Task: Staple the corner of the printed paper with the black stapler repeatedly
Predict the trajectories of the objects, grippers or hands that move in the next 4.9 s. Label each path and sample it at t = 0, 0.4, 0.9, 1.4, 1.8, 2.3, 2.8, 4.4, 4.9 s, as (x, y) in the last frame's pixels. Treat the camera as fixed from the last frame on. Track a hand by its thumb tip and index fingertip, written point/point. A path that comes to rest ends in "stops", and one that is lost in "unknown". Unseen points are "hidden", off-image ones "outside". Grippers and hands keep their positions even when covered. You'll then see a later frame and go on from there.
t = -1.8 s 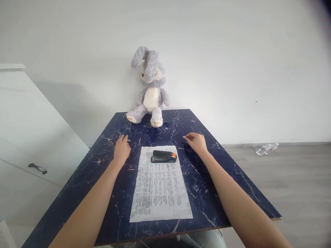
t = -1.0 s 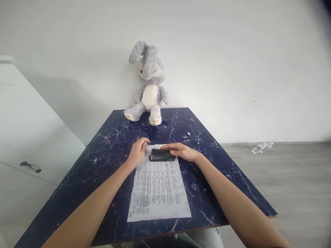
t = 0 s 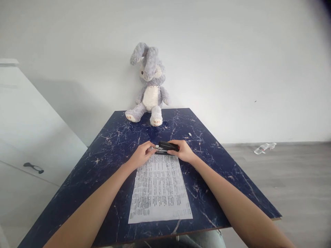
black stapler with orange button: (167, 147) (173, 144) (164, 154) (167, 150) (167, 149) (167, 150) (169, 150) (196, 160) (133, 165)
printed paper: (160, 183) (160, 183) (160, 183) (160, 183) (160, 183) (160, 183) (160, 183) (202, 174) (139, 180)
left hand: (155, 149)/(155, 150) (142, 138)/(146, 136) (149, 141)/(153, 143) (155, 150)/(157, 150) (156, 151)/(157, 151) (156, 153)/(158, 152) (156, 155)/(156, 150) (135, 136)/(139, 139) unknown
right hand: (168, 152)/(166, 147) (174, 147)/(172, 143) (166, 158)/(164, 152) (169, 154)/(167, 148) (169, 153)/(167, 148) (169, 153)/(168, 148) (171, 153)/(168, 147) (186, 141)/(183, 135) (131, 144)/(130, 138)

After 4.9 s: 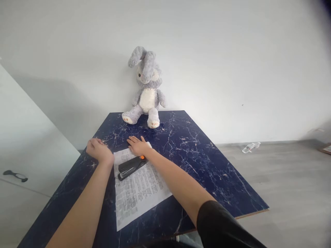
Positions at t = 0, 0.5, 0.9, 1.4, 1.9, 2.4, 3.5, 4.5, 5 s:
black stapler with orange button: (131, 167) (152, 164) (162, 164) (162, 161) (163, 160) (161, 161) (164, 153) stops
printed paper: (139, 183) (158, 180) (171, 179) (171, 176) (168, 177) stops
small strip of staples: hidden hidden hidden hidden hidden hidden (150, 143) (183, 139) (183, 138)
right hand: (129, 147)/(127, 140) (152, 145)/(151, 137) (163, 142)/(159, 138) (168, 165)/(166, 160) (173, 156)/(168, 156) (166, 166)/(159, 158) (164, 156)/(165, 147) (185, 140)/(184, 141) (185, 139)/(185, 139)

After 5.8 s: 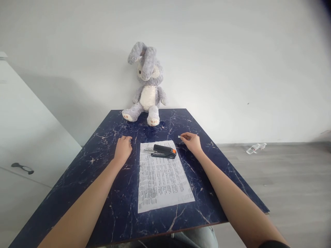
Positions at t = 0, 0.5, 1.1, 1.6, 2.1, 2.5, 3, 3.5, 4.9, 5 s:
black stapler with orange button: (164, 152) (163, 152) (162, 151) (162, 151) (162, 151) (161, 155) (159, 156) (184, 144) (178, 148) (178, 148)
left hand: (130, 142)/(134, 139) (143, 142)/(145, 137) (147, 148)/(148, 147) (150, 152)/(152, 151) (149, 153)/(151, 152) (150, 156)/(153, 148) (154, 156)/(153, 152) (152, 152)/(155, 144) (150, 148)/(155, 146) (150, 148)/(155, 146)
right hand: (182, 137)/(181, 137) (171, 142)/(168, 143) (164, 147)/(162, 146) (165, 148)/(162, 148) (164, 148)/(162, 148) (160, 157)/(158, 151) (158, 159)/(155, 153) (183, 144)/(180, 139) (175, 142)/(178, 149) (175, 142)/(178, 149)

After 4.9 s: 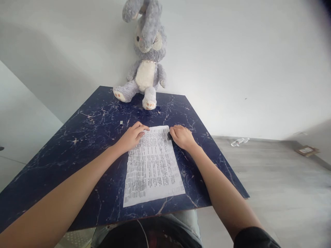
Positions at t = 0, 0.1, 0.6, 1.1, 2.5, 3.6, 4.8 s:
black stapler with orange button: (173, 136) (173, 136) (176, 134) (180, 132) (158, 149) (156, 149) (159, 148)
printed paper: (152, 164) (152, 164) (152, 165) (150, 167) (155, 173) stops
left hand: (144, 133)/(150, 131) (143, 133)/(150, 131) (144, 133)/(150, 131) (142, 134)/(148, 133) (131, 126)/(137, 126) (119, 123)/(124, 118) (144, 127)/(146, 132)
right hand: (171, 129)/(173, 136) (171, 129)/(173, 136) (168, 132)/(171, 135) (184, 120)/(183, 130) (155, 146)/(156, 148) (155, 140)/(156, 146) (173, 146)/(165, 143)

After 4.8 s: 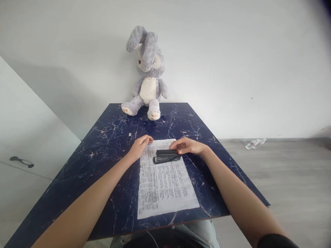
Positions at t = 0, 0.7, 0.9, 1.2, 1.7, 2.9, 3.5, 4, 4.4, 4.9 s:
black stapler with orange button: (167, 156) (163, 158) (164, 145) (161, 139) (166, 146) (166, 155) (168, 147) (166, 148) (167, 148) (163, 156)
small strip of staples: hidden hidden hidden hidden (142, 133) (185, 134) (187, 132) stops
left hand: (151, 137)/(153, 141) (145, 132)/(151, 139) (139, 128)/(148, 133) (152, 137)/(156, 137) (142, 131)/(141, 131) (133, 136)/(135, 134) (147, 136)/(147, 130) (159, 149)/(161, 148) (158, 151)/(162, 150) (159, 155)/(161, 150)
right hand: (179, 153)/(171, 150) (166, 162)/(158, 156) (166, 148)/(156, 143) (166, 144)/(156, 141) (167, 150)/(167, 148) (177, 133)/(177, 128) (166, 150)/(165, 145) (166, 151)/(165, 146) (166, 151)/(165, 146) (162, 159)/(160, 154)

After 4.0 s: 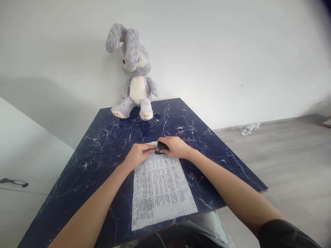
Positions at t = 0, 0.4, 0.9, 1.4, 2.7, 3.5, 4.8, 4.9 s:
black stapler with orange button: (162, 147) (162, 148) (159, 156) (159, 158) (187, 146) (130, 159) (180, 137) (180, 137)
printed paper: (161, 183) (161, 183) (161, 183) (161, 183) (185, 167) (127, 192) (156, 172) (156, 171)
left hand: (154, 150)/(156, 149) (154, 152)/(158, 150) (155, 156)/(157, 151) (145, 140)/(146, 143) (136, 139)/(142, 140) (87, 139)/(94, 136) (142, 141)/(143, 142) (142, 141)/(142, 141)
right hand: (162, 151)/(160, 146) (162, 151)/(160, 146) (158, 159)/(156, 155) (157, 166)/(150, 154) (179, 134)/(174, 131) (119, 148)/(111, 142) (179, 141)/(179, 138) (179, 144)/(177, 140)

